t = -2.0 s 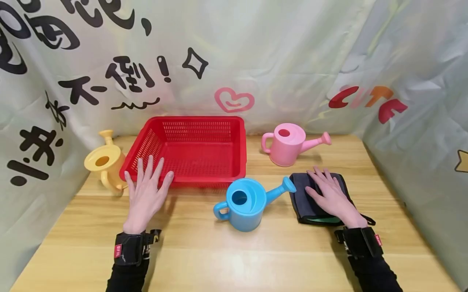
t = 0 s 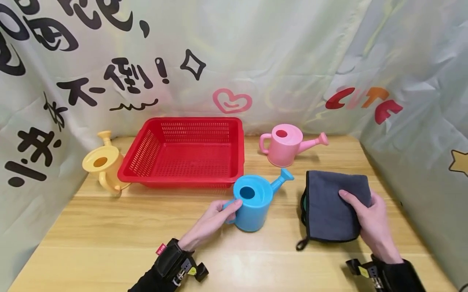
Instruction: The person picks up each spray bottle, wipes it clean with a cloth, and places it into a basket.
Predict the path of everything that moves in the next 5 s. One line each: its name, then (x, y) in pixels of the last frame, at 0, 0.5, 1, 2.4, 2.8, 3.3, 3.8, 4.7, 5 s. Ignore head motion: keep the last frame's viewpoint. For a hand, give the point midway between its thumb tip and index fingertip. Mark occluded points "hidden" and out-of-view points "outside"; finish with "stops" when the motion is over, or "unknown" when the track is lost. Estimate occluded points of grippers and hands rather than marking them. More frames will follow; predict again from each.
blue plastic watering can: (252, 204) (269, 183) (257, 157) (239, 149) (246, 152) (236, 147) (247, 153) stops
dark gray cleaning cloth: (334, 206) (308, 173) (298, 158) (266, 145) (276, 141) (264, 148) (278, 141) (275, 143) (279, 143)
left hand: (237, 211) (259, 202) (258, 189) (244, 156) (247, 171) (238, 156) (245, 164) (249, 170) (250, 166)
right hand: (346, 190) (312, 171) (306, 158) (249, 167) (272, 152) (244, 174) (275, 153) (275, 153) (280, 152)

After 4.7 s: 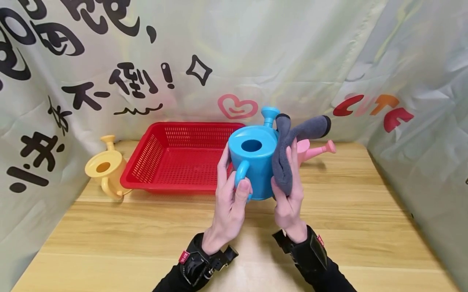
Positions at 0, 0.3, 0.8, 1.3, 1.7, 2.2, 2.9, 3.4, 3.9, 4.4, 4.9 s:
dark gray cleaning cloth: (284, 152) (289, 152) (275, 154) (276, 154) (291, 153) (277, 156) (277, 155) (279, 155) (281, 156) (274, 157) (278, 156)
left hand: (257, 179) (258, 175) (252, 167) (256, 174) (256, 184) (249, 168) (255, 179) (255, 183) (256, 184) (252, 172) (256, 179)
right hand: (284, 162) (289, 161) (260, 180) (272, 170) (285, 162) (274, 173) (273, 173) (278, 169) (280, 165) (271, 175) (277, 168)

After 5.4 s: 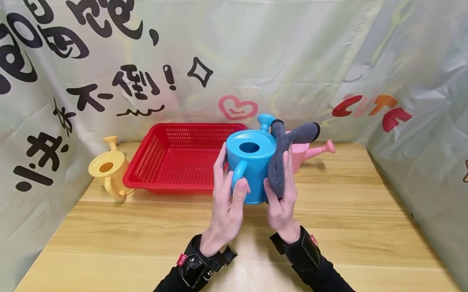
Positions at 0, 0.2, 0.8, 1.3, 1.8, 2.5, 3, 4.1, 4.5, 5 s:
blue plastic watering can: (252, 165) (251, 165) (250, 164) (251, 166) (249, 175) (243, 172) (250, 174) (243, 172) stops
dark gray cleaning cloth: (279, 156) (277, 155) (276, 155) (278, 156) (279, 166) (268, 163) (277, 163) (269, 164) stops
left hand: (254, 173) (252, 171) (253, 183) (256, 183) (258, 188) (255, 174) (256, 179) stops
right hand: (279, 166) (275, 170) (276, 169) (280, 165) (279, 167) (262, 187) (277, 175) (261, 189) (264, 186) (269, 180)

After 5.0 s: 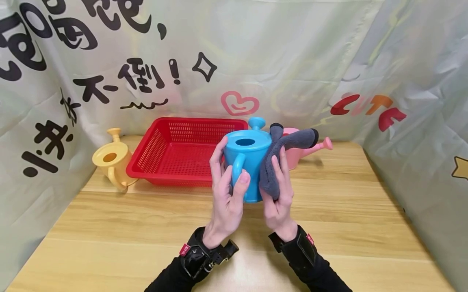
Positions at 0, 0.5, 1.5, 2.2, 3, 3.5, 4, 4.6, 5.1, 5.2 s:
dark gray cleaning cloth: (273, 155) (280, 161) (283, 167) (283, 167) (271, 191) (271, 193) (284, 177) stops
left hand: (256, 167) (258, 169) (261, 182) (261, 183) (262, 190) stops
right hand: (271, 170) (279, 165) (281, 164) (280, 164) (275, 171) (278, 171) stops

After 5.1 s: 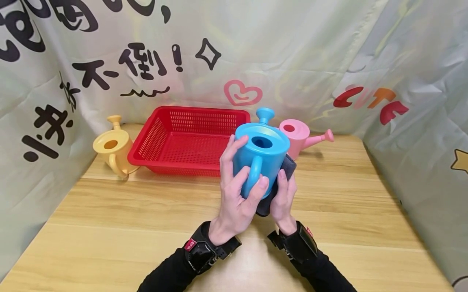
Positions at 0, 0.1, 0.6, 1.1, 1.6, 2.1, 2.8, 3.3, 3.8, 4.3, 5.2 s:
dark gray cleaning cloth: (288, 168) (288, 168) (287, 166) (285, 172) (290, 170) (280, 157) (289, 149) (285, 154) (294, 146) (289, 148) (296, 151)
left hand: (268, 180) (269, 180) (272, 180) (274, 188) (272, 187) (262, 165) (268, 169) (264, 163) (271, 174) (268, 166) (264, 179)
right hand: (284, 162) (284, 163) (284, 162) (281, 169) (288, 164) (272, 179) (283, 165) (260, 179) (292, 160) (269, 172) (293, 158)

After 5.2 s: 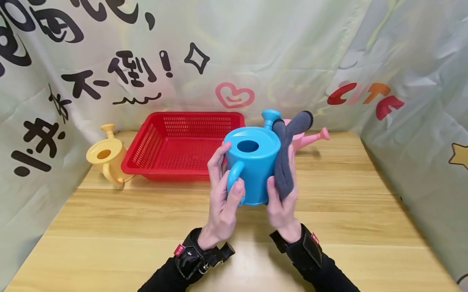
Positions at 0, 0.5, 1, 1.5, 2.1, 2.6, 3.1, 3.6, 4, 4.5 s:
blue plastic watering can: (253, 165) (244, 156) (252, 163) (242, 154) (249, 162) (243, 155) (248, 161) (245, 161) (249, 162) (248, 159)
dark gray cleaning cloth: (284, 154) (272, 158) (279, 151) (269, 153) (274, 151) (268, 152) (273, 148) (268, 149) (280, 152) (285, 159)
left hand: (253, 184) (251, 170) (256, 183) (249, 169) (254, 177) (251, 168) (255, 177) (255, 170) (250, 176) (239, 186)
right hand: (282, 162) (250, 187) (276, 167) (250, 183) (269, 167) (254, 181) (270, 165) (264, 170) (280, 158) (284, 152)

